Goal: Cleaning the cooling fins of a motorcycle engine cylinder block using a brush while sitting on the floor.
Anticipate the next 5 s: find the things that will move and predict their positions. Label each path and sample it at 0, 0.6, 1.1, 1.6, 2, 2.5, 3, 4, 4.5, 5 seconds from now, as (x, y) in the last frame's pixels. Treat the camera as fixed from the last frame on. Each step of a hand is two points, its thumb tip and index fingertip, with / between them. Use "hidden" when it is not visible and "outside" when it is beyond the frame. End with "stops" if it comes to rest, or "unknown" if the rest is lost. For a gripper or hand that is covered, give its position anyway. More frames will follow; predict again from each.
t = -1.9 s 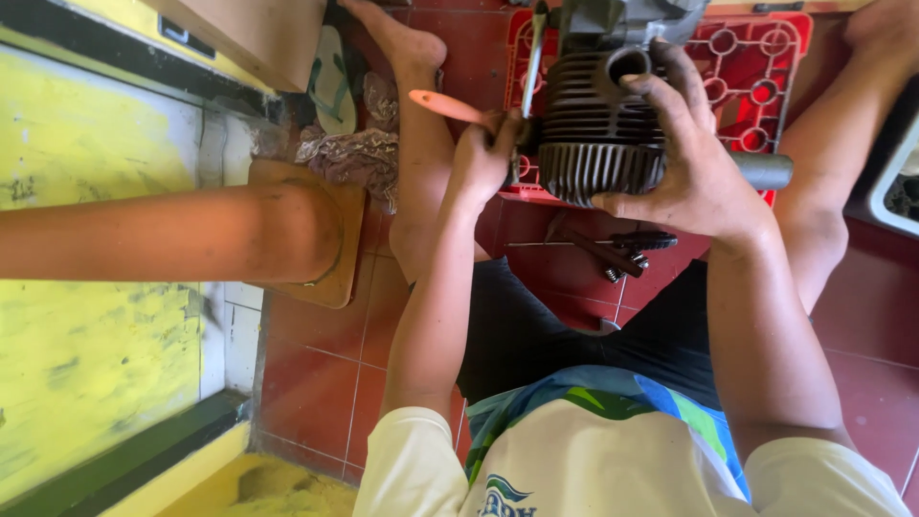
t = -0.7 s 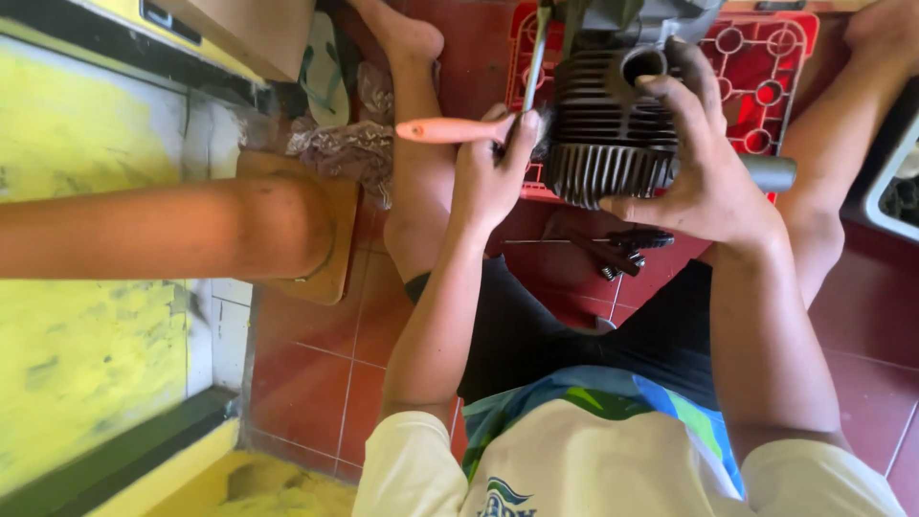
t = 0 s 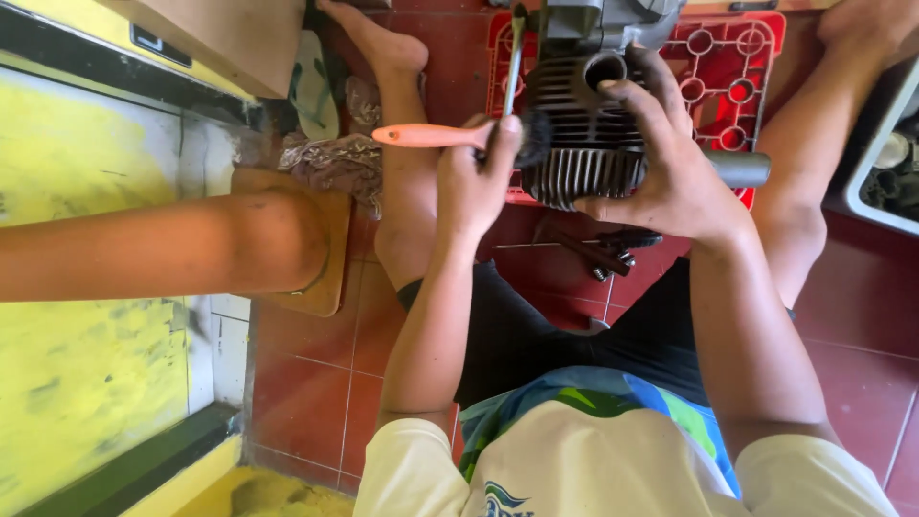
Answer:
orange-handled paintbrush: (459, 136) (475, 117) (450, 143) (451, 147) (476, 141) (454, 151) (458, 128) (699, 121) (757, 102) (776, 110)
left hand: (512, 125)/(516, 140) (530, 111)/(534, 142) (504, 129)/(511, 149) (493, 137)/(501, 155) (531, 132)/(534, 150) (508, 134)/(520, 144) (506, 118)/(502, 131) (646, 218)/(634, 70) (635, 196)/(619, 77) (637, 192)/(618, 76)
right hand: (590, 204)/(607, 84) (591, 201)/(607, 78) (590, 201)/(608, 79) (589, 204)/(608, 80) (591, 205)/(615, 80) (591, 203)/(616, 76) (594, 203)/(623, 75) (660, 134)/(681, 111) (699, 107)/(707, 98) (727, 106)/(729, 118)

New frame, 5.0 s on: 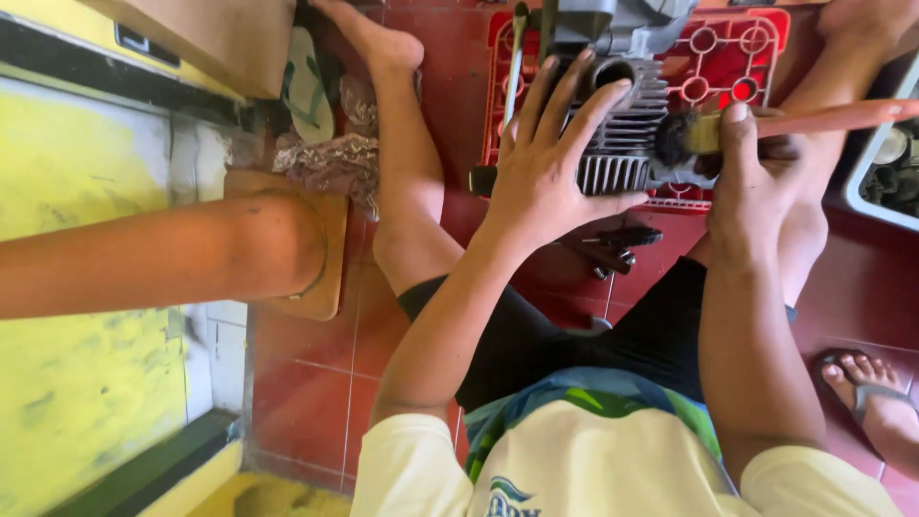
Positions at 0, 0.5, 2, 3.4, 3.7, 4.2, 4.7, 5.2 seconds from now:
orange-handled paintbrush: (778, 124) (725, 155) (770, 132) (749, 149) (767, 144) (787, 100) (779, 66) outside
left hand: (640, 205)/(621, 91) (639, 205)/(621, 92) (636, 201)/(619, 95) (637, 207)/(621, 101) (638, 208)/(622, 98) (655, 214)/(632, 101) (533, 168)/(513, 125) (508, 186)/(497, 171)
right hand: (729, 120)/(731, 131) (685, 153)/(688, 157) (733, 123)/(725, 151) (715, 142)/(696, 166) (711, 129)/(701, 148) (736, 87)/(721, 132) (715, 59)/(724, 57) (644, 8)/(644, 6)

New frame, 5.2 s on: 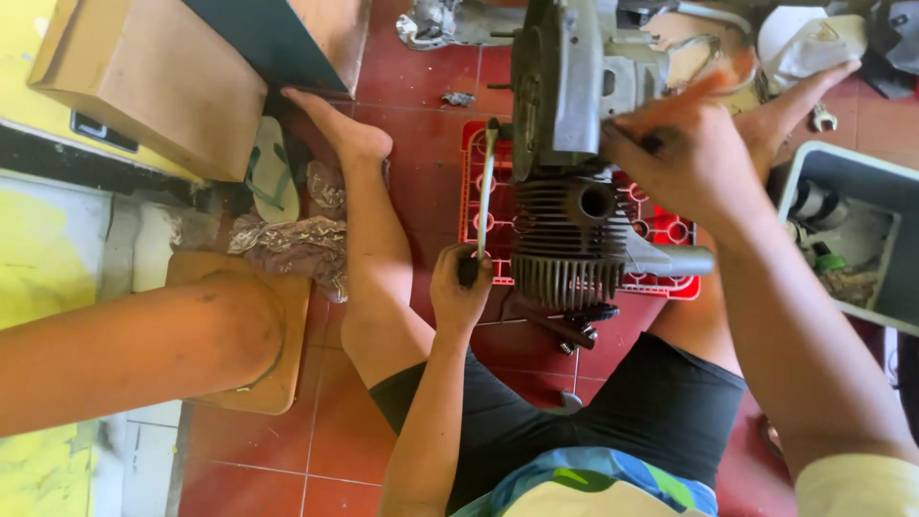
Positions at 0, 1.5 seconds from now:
right hand: (616, 129)/(615, 127) outside

